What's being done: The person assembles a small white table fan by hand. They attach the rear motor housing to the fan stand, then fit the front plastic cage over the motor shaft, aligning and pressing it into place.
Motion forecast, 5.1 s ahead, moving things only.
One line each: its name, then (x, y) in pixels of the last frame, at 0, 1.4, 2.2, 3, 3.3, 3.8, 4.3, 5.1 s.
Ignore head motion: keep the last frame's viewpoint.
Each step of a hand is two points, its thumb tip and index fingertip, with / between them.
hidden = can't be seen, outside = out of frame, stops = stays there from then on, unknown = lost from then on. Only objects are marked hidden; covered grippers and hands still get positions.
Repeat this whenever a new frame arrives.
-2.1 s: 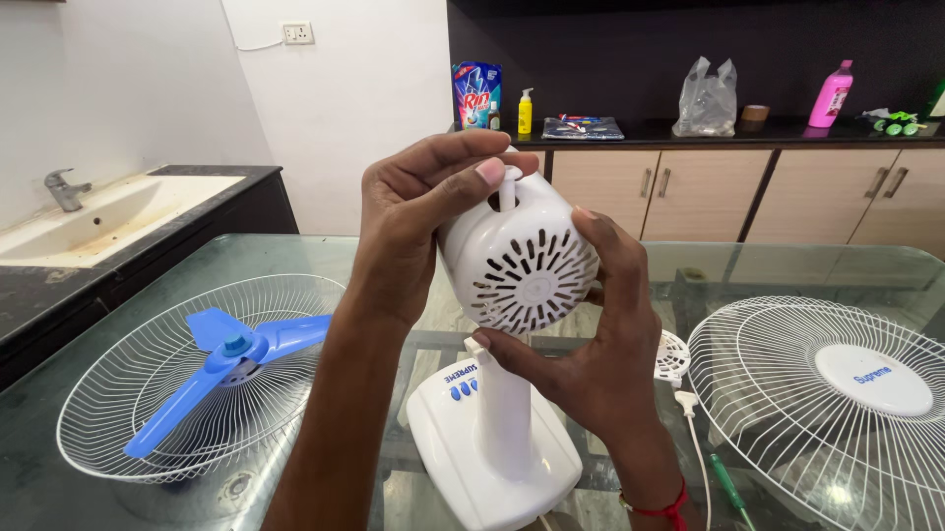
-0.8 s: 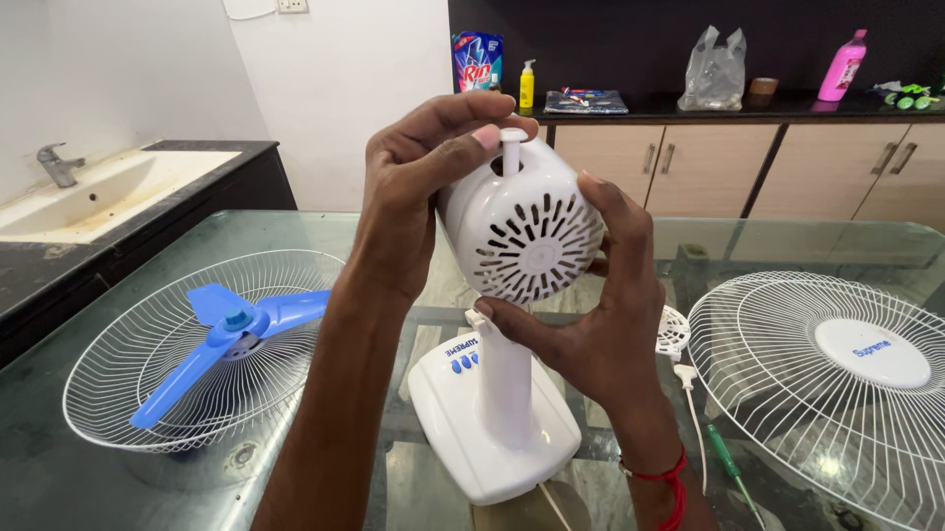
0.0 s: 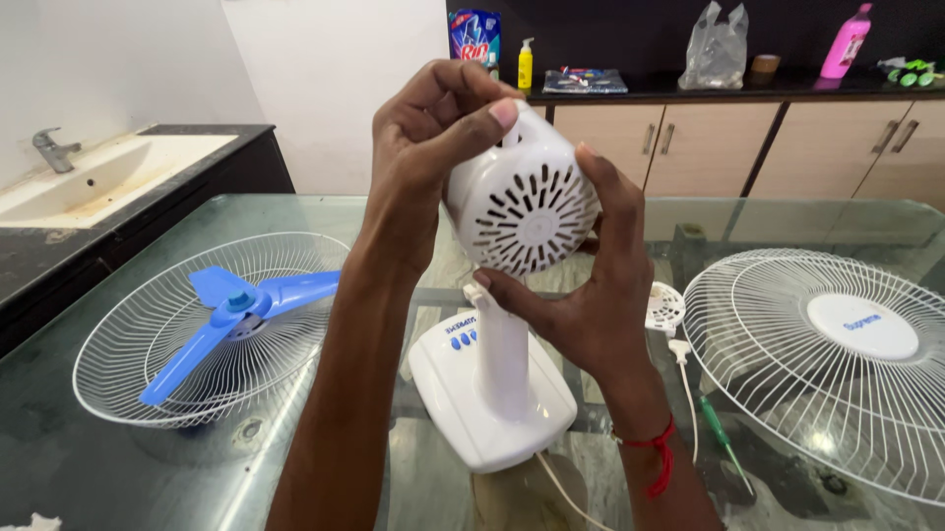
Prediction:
left hand: (503, 114)/(495, 99) (508, 102)/(539, 105) (488, 104)/(544, 102) (506, 110)/(534, 102) (507, 105)/(531, 102) (544, 116)/(522, 102) (498, 98)/(547, 112) (501, 91)/(514, 56)

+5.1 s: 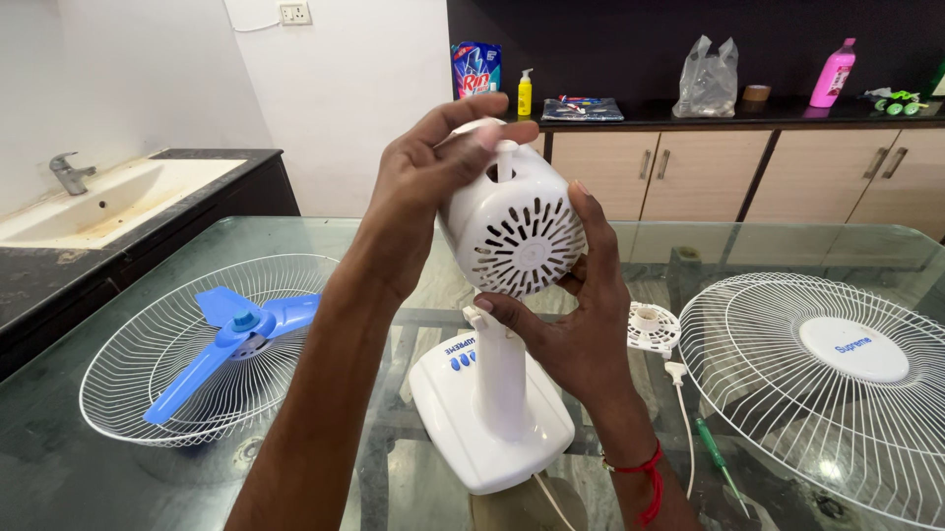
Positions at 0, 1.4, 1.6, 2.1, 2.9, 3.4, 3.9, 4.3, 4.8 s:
left hand: (491, 137)/(503, 106) (491, 132)/(511, 119) (497, 142)/(494, 125) (507, 145)/(485, 133) (500, 158)/(479, 135) (486, 139)/(516, 122) (500, 157)/(473, 142) (486, 148)/(511, 128) (487, 155)/(486, 134)

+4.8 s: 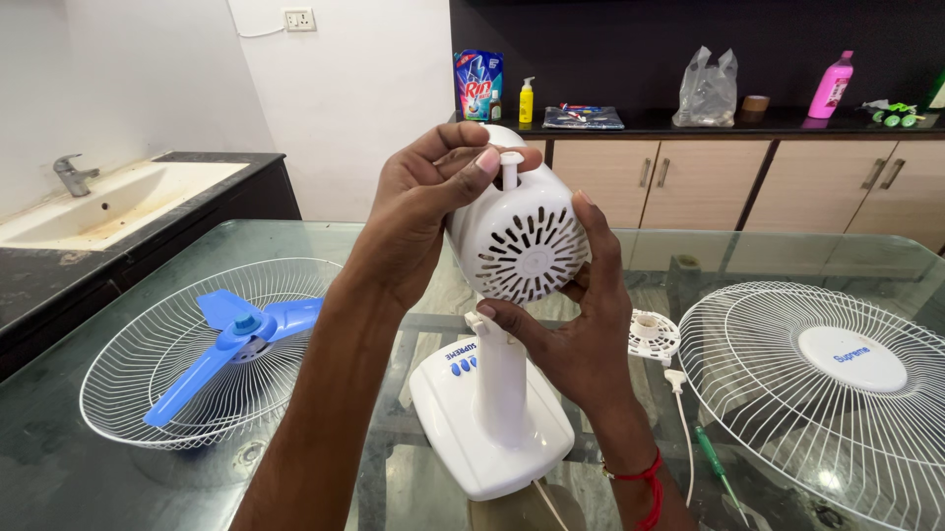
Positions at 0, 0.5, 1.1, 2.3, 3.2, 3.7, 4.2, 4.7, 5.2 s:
left hand: (492, 161)/(490, 140) (507, 169)/(447, 169) (494, 159)/(484, 139) (489, 162)/(481, 148) (488, 156)/(503, 145) (501, 170)/(458, 156) (482, 149)/(505, 135) (500, 169)/(480, 153) (507, 162)/(493, 138)

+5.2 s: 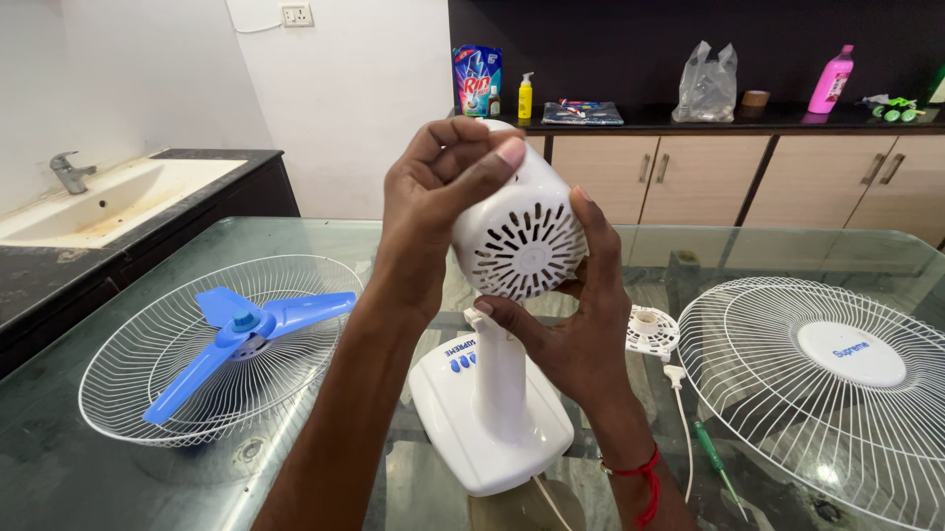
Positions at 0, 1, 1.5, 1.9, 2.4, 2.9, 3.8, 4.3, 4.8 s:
left hand: (506, 158)/(492, 134) (519, 167)/(474, 156) (496, 156)/(497, 138) (513, 173)/(470, 161) (493, 157)/(503, 138) (509, 164)/(452, 175) (493, 163)/(488, 143) (520, 219)/(495, 150) (530, 215)/(477, 131)
right hand: (477, 311)/(582, 193) (475, 311)/(583, 194) (477, 309)/(584, 194) (477, 311)/(585, 195) (477, 310)/(584, 193) (477, 310)/(584, 195) (470, 323)/(593, 181) (465, 299)/(605, 152) (489, 261)/(658, 113)

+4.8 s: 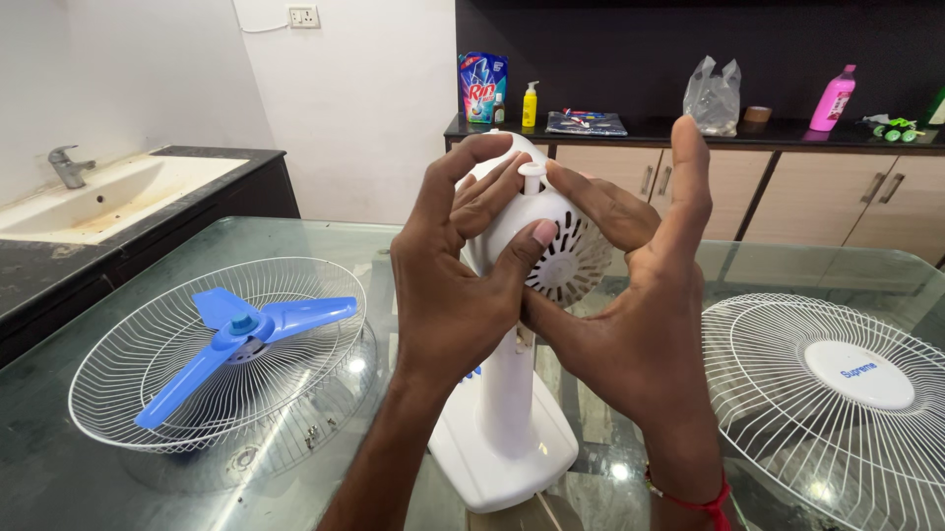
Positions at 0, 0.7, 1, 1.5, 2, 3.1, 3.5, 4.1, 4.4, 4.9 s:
small white oscillation knob: (532, 176) (535, 177) (531, 177) (528, 177) (535, 178) (529, 175) (533, 177) (542, 160) (547, 165) (556, 175)
left hand: (551, 228)/(501, 139) (545, 236)/(495, 123) (539, 235)/(504, 120) (536, 232)/(479, 116) (531, 242)/(507, 103) (533, 192)/(503, 123) (531, 191)/(507, 124) (538, 168)/(531, 133) (546, 169)/(545, 136) (552, 175)/(551, 148)
right hand: (508, 274)/(694, 127) (484, 304)/(660, 122) (491, 300)/(650, 110) (496, 304)/(663, 108) (503, 301)/(652, 96) (508, 322)/(602, 196) (504, 323)/(599, 199) (507, 322)/(601, 201) stops

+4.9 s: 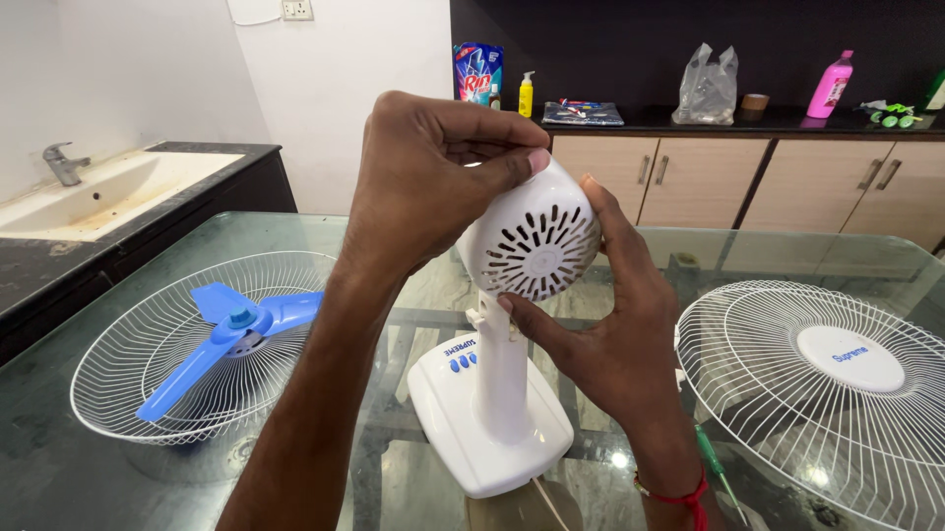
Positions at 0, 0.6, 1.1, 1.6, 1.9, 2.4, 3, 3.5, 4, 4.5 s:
white table fan body with motor housing and stand: (508, 288) (505, 284) (515, 291) (520, 295) (520, 297) (526, 299) (551, 283) (558, 279) (558, 277) (550, 272)
small white oscillation knob: (540, 155) (644, 124) stops
left hand: (538, 157)/(537, 130) (460, 182)/(447, 156) (458, 287)/(457, 269) (488, 331)/(507, 293) (495, 337)/(517, 311) (501, 335)/(525, 302) (535, 340)/(537, 302) (547, 333)/(536, 304) (518, 318)/(508, 300) (504, 299)/(474, 244)
right hand: (501, 306)/(594, 185) (528, 311)/(609, 190) (541, 355)/(554, 294) (499, 346)/(533, 315) (493, 340)/(531, 313) (508, 345)/(534, 320) (550, 339)/(568, 278) (575, 327)/(589, 275) (578, 333)/(578, 290) (514, 315)/(576, 258)

